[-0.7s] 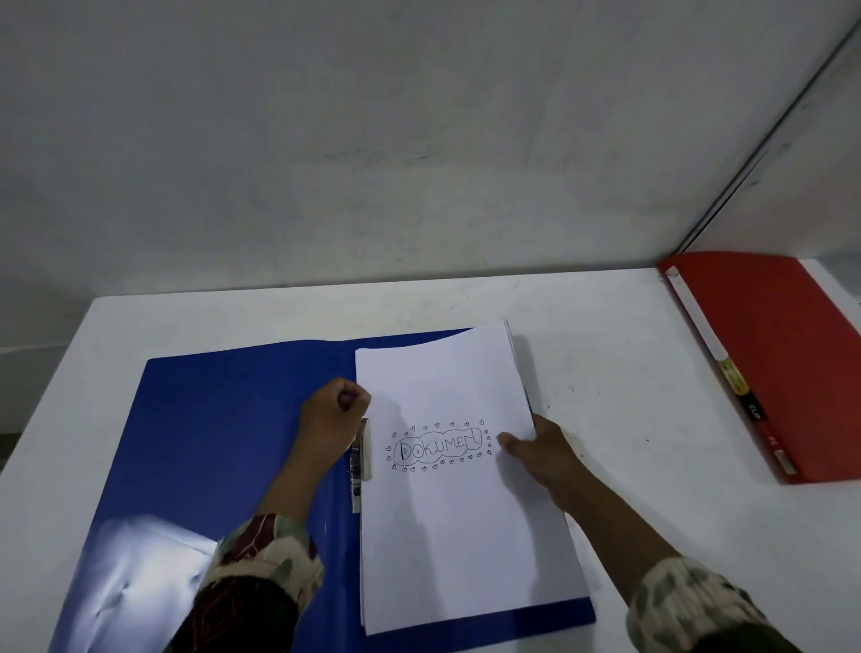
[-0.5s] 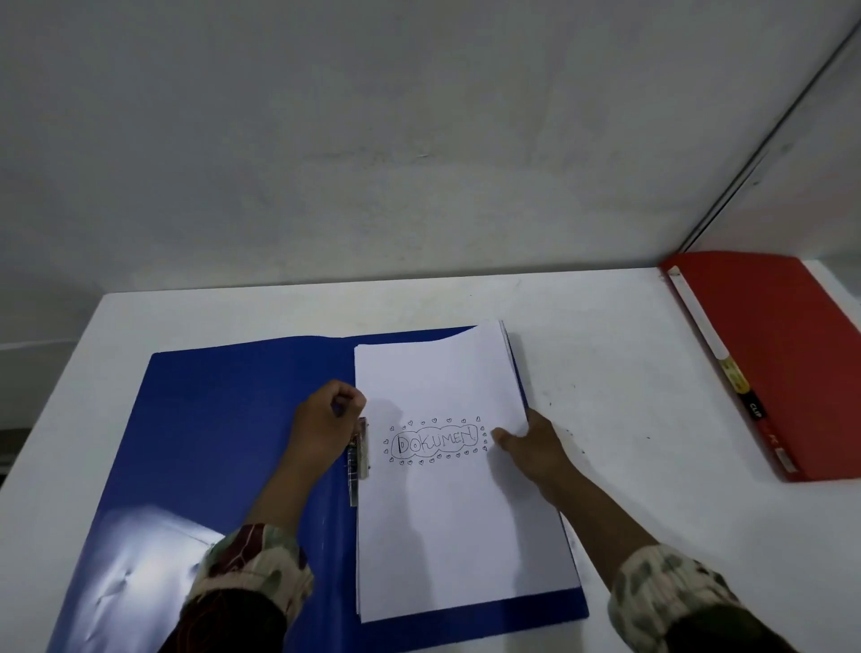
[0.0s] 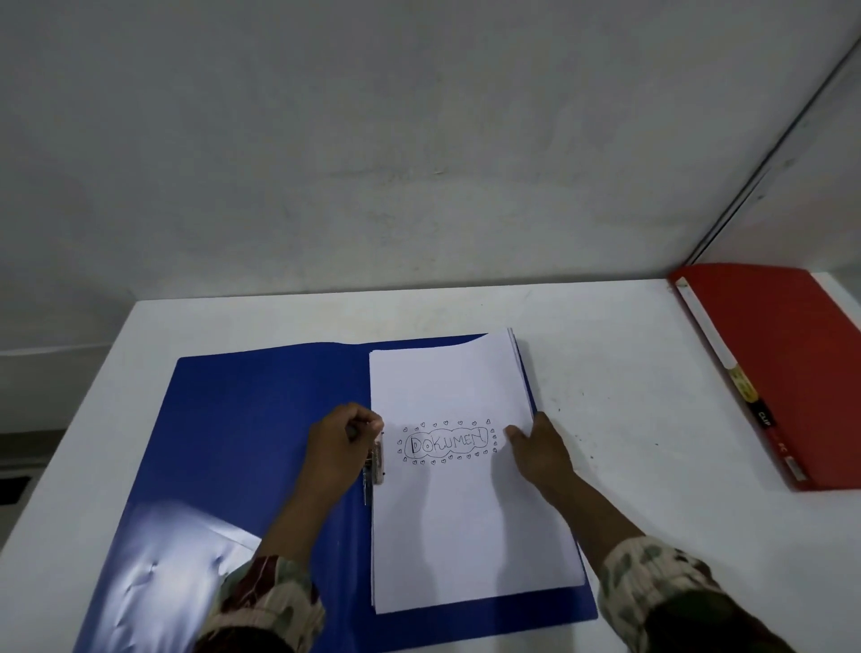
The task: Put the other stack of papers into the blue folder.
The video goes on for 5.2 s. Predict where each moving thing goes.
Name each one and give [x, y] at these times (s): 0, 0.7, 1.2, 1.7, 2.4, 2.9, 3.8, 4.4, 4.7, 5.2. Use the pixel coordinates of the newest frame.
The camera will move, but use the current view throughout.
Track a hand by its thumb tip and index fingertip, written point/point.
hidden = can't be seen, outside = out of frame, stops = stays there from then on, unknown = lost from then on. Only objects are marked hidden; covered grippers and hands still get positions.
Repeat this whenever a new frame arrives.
blue folder: [343, 495] [343, 495] [343, 495] [343, 495] [343, 495] [343, 495] [372, 513] [459, 479] [479, 470] [472, 472]
left hand: [377, 421]/[380, 426] [369, 458]/[357, 464] [380, 488]/[349, 487] [376, 493]/[352, 485] [235, 583]/[171, 591] [168, 596]/outside [353, 566]/[329, 550] [401, 497]/[408, 498] [411, 493]/[406, 473] [423, 499]/[394, 488]
right hand: [513, 423]/[529, 418] [489, 447]/[525, 410] [487, 445]/[517, 412] [488, 448]/[515, 412] outside/[370, 609] [314, 637]/[310, 544] [340, 383]/[338, 381] [503, 430]/[510, 363] [565, 452]/[571, 418] [557, 517]/[577, 495]

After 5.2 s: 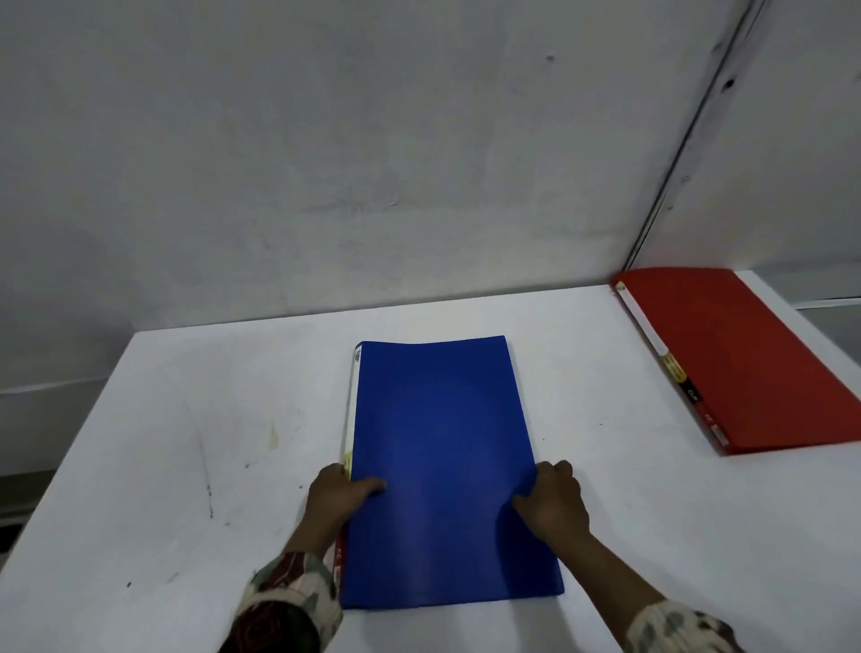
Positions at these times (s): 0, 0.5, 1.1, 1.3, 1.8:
blue folder: [441, 464] [486, 437] [667, 387] [711, 381] [738, 365]
left hand: [391, 482]/[367, 477] [438, 445]/[415, 413] [630, 386]/[607, 371] [685, 379]/[669, 362] [695, 369]/[685, 357]
right hand: [512, 491]/[531, 473] [540, 433]/[551, 443] [740, 375]/[734, 372] [778, 378]/[777, 374] [764, 364]/[766, 339]

